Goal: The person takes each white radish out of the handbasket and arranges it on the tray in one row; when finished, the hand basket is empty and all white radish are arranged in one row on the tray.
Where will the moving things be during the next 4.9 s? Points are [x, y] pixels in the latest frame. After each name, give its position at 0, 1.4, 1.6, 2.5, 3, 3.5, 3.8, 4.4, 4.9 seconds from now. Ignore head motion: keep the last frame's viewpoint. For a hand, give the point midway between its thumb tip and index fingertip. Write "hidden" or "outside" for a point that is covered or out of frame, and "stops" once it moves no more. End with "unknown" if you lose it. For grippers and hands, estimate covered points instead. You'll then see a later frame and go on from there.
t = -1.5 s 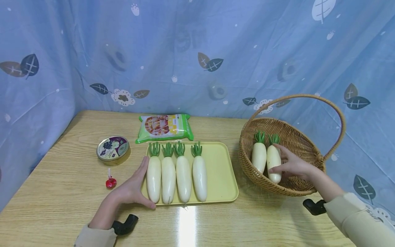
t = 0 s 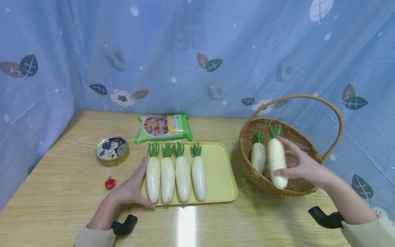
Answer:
white radish with green top: [277, 161] [247, 173] [239, 175] [213, 175] [211, 175] stops
right hand: [279, 154] [246, 167] [237, 169] [211, 171] [208, 171] [204, 172] [205, 172] [208, 170] [215, 163]

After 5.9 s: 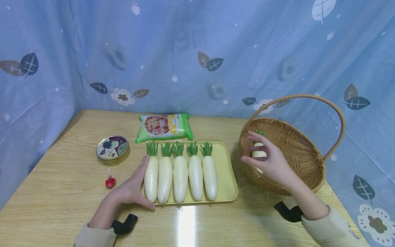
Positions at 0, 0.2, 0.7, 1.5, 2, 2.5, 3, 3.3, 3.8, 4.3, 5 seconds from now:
white radish with green top: [259, 156] [259, 156] [259, 156] [259, 156] [259, 157] [258, 157] [261, 157] [265, 154] [271, 151] [275, 152] [270, 165]
right hand: [247, 145] [251, 144] [257, 144] [260, 148] [259, 152] [259, 154] [261, 153] [266, 150] [274, 145] [278, 145] [274, 158]

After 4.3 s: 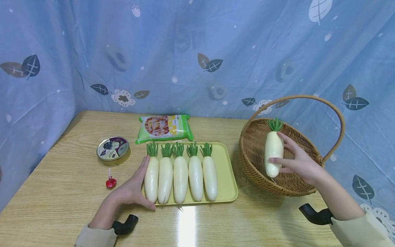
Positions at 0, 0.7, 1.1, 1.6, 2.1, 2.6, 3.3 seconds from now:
white radish with green top: [274, 152] [269, 165] [261, 168] [242, 173] [226, 176] [223, 175] [223, 175]
right hand: [277, 146] [273, 158] [263, 163] [242, 167] [225, 171] [222, 171] [221, 170]

